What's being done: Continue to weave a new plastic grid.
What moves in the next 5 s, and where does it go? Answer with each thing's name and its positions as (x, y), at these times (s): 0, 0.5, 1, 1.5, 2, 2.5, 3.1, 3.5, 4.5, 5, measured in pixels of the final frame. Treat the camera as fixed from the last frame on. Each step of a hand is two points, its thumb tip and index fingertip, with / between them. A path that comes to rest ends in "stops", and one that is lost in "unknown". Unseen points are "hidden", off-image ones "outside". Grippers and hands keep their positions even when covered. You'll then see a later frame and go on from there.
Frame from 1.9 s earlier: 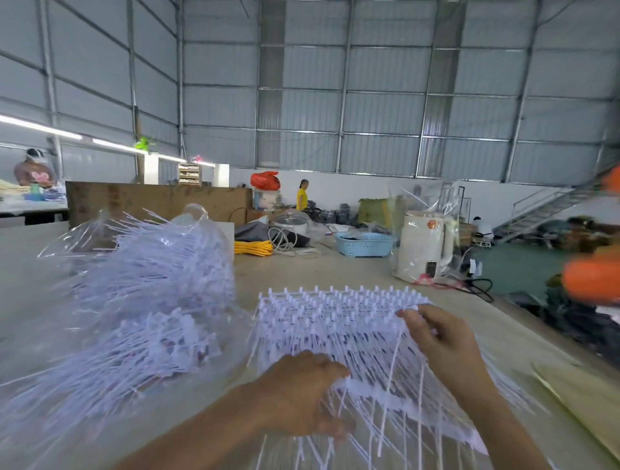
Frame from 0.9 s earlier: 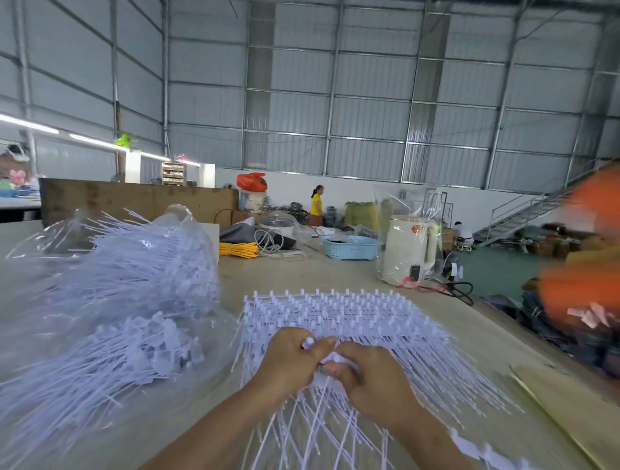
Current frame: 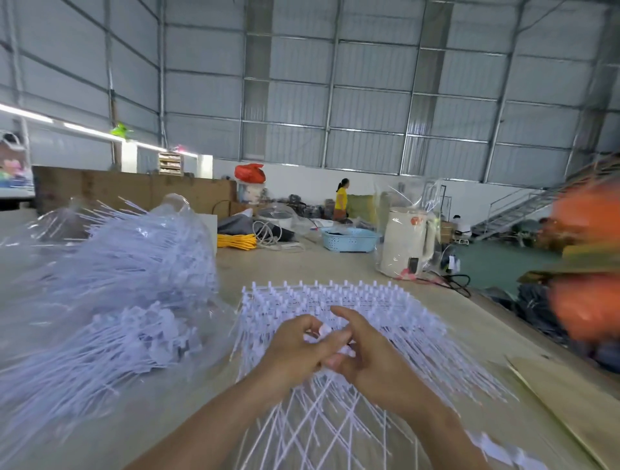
long strip of white plastic ties: (397, 415) (397, 415) (397, 415) (397, 415) (397, 415) (397, 415) (397, 415) (397, 415) (397, 415) (393, 397)
short strip of white plastic ties: (339, 344) (339, 350) (428, 308) (370, 333) (367, 336) (358, 338) (347, 347) (343, 339) (361, 327) (197, 178)
left hand: (346, 323)/(330, 341) (334, 322)/(321, 353) (261, 301)/(247, 320) (288, 273)/(289, 285) (168, 326)/(152, 316) (316, 301)/(283, 293) (346, 323)/(333, 352) (341, 313)/(331, 340) (359, 354)/(356, 365) (198, 187)/(216, 211)
right hand: (320, 352)/(322, 307) (322, 350)/(318, 352) (409, 301)/(420, 327) (350, 329)/(367, 359) (348, 331)/(360, 354) (342, 338)/(354, 355) (336, 349)/(332, 358) (354, 355)/(350, 350) (342, 320)/(350, 339) (326, 367)/(335, 352)

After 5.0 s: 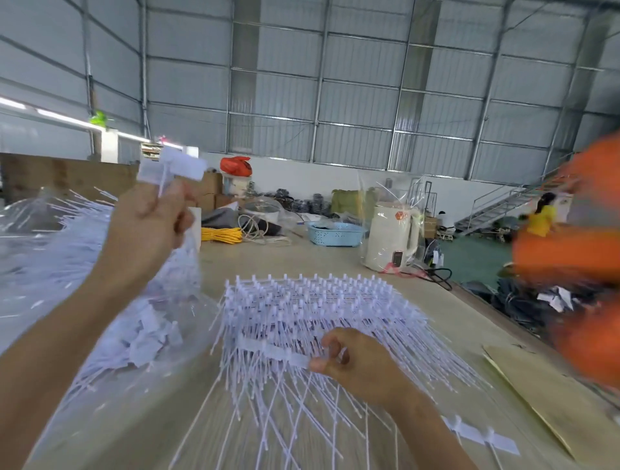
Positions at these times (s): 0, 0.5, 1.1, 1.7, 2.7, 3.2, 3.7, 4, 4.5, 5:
long strip of white plastic ties: (368, 386) (368, 386) (382, 369) (387, 371) (356, 352) (368, 380) (381, 400) (392, 397) (426, 412) (398, 413)
left hand: (173, 176)/(193, 201) (106, 321)/(82, 327) (287, 351)/(282, 335) (301, 342)/(285, 331) (253, 309)/(247, 332) (268, 303)/(255, 328) (283, 303)/(266, 335) (283, 307)/(266, 335) (207, 287)/(210, 309) (270, 303)/(275, 320)
right hand: (306, 358)/(316, 343) (300, 377)/(313, 361) (316, 354)/(325, 359) (296, 349)/(302, 332) (279, 341)/(319, 342) (258, 328)/(276, 340) (276, 329)/(291, 350) (280, 331)/(284, 339) (320, 277)/(327, 279) (278, 325)/(275, 313)

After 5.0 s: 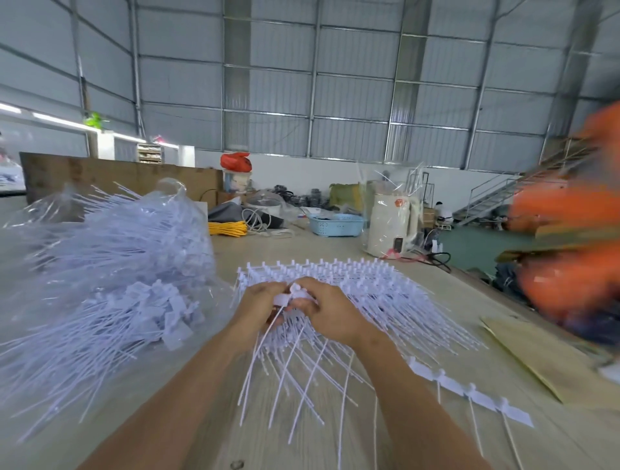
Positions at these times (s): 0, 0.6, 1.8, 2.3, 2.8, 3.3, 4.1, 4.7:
long strip of white plastic ties: (407, 360) (406, 366) (402, 354) (399, 348) (388, 337) (386, 321) (372, 315) (371, 320)
left hand: (285, 280)/(291, 295) (298, 288)/(282, 312) (161, 302)/(164, 285) (320, 294)/(310, 317) (291, 285)/(288, 308) (297, 287)/(289, 305) (291, 253)/(305, 293) (304, 275)/(293, 300)
right hand: (295, 298)/(290, 289) (288, 311)/(302, 327) (294, 298)/(300, 305) (299, 308)/(304, 266) (294, 302)/(315, 313) (297, 303)/(296, 293) (292, 279)/(288, 264) (291, 297)/(292, 298)

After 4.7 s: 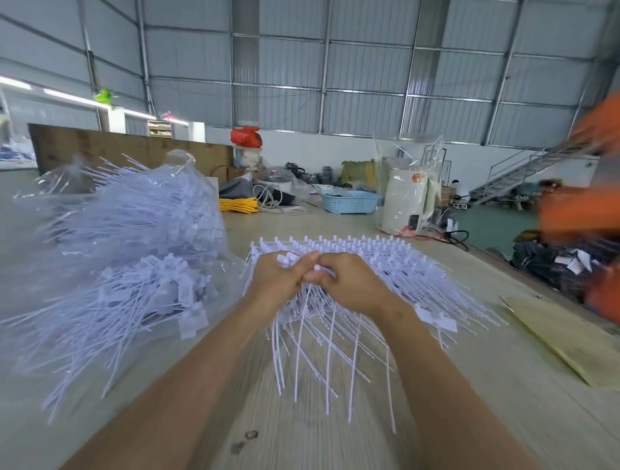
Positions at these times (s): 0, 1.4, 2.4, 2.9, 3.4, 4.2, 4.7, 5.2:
long strip of white plastic ties: (387, 296) (398, 300) (413, 276) (413, 249) (374, 232) (375, 262) (389, 256) (367, 267)
stack of white plastic tie sheets: (349, 275) (349, 275) (347, 267) (326, 281) (346, 292) stops
left hand: (317, 249)/(306, 274) (227, 232)/(198, 225) (333, 314)/(333, 280) (296, 350)/(321, 316) (271, 249)/(284, 253) (309, 247)/(311, 270) (294, 255)/(288, 261) (312, 236)/(312, 270)
right hand: (304, 271)/(304, 272) (314, 257)/(326, 255) (345, 245)/(345, 244) (354, 249)/(363, 246) (293, 231)/(291, 216) (309, 256)/(314, 255) (328, 233)/(331, 247) (310, 257)/(310, 256)

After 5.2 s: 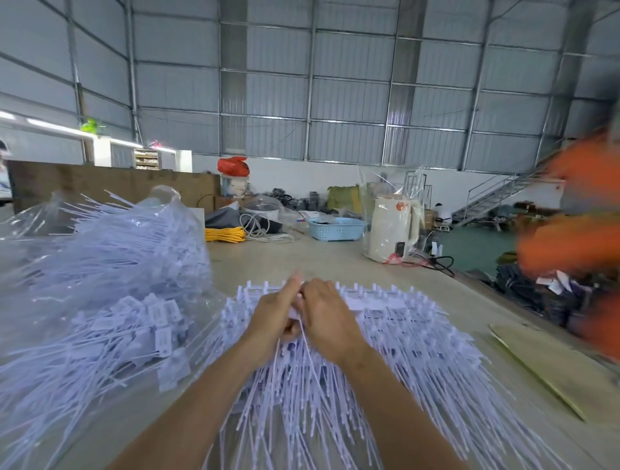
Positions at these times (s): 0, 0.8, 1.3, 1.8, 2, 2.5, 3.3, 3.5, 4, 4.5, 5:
long strip of white plastic ties: (356, 304) (355, 314) (375, 291) (337, 310) (339, 311) (335, 315) (340, 300) (340, 300) (335, 302) (329, 311) (321, 309)
left hand: (300, 273)/(301, 309) (297, 290)/(293, 321) (293, 286)/(270, 288) (294, 297)/(301, 309) (298, 276)/(303, 315) (302, 297)/(298, 319) (242, 169)/(234, 184) (186, 266)/(174, 264) (173, 292)/(159, 281) (324, 294)/(324, 320) (306, 290)/(297, 315)
right hand: (299, 295)/(299, 293) (303, 303)/(304, 314) (324, 265)/(323, 285) (281, 295)/(291, 281) (286, 306)/(297, 289) (298, 305)/(301, 311) (316, 287)/(324, 299) (316, 284)/(323, 298) (306, 289)/(314, 295) (308, 303)/(312, 290) (305, 301)/(313, 308)

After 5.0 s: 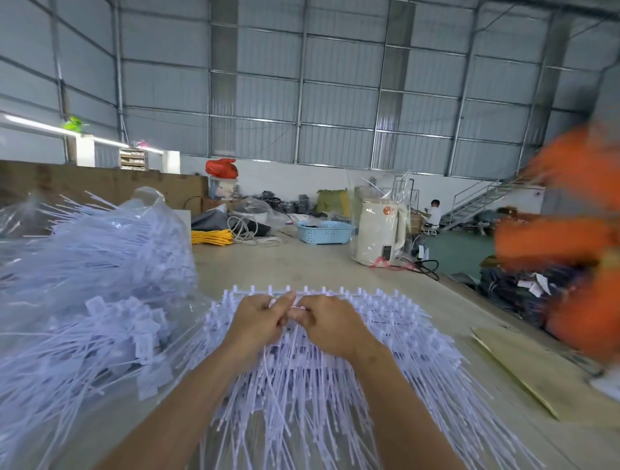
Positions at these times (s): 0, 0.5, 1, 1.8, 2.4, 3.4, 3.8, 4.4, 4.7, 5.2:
long strip of white plastic ties: (305, 312) (315, 301) (291, 320) (293, 307) (318, 291) (304, 299) (331, 268) hidden hidden hidden
stack of white plastic tie sheets: (324, 347) (324, 347) (324, 347) (324, 347) (324, 347) (324, 347) (324, 347) (324, 347) (318, 341) (317, 336)
left hand: (291, 293)/(281, 319) (267, 301)/(255, 307) (269, 274)/(292, 311) (282, 285)/(270, 315) (268, 282)/(273, 294) (304, 270)/(309, 300) (311, 292)/(318, 302) (61, 334)/(76, 305) (202, 290)/(214, 281) (234, 272)/(224, 285)
right hand: (289, 304)/(298, 312) (302, 298)/(303, 299) (284, 295)/(277, 271) (275, 305)/(282, 304) (308, 274)/(308, 292) (282, 299)/(280, 297) (319, 263)/(322, 259) (304, 298)/(308, 295) (296, 322)/(298, 308) (312, 329)/(301, 305)

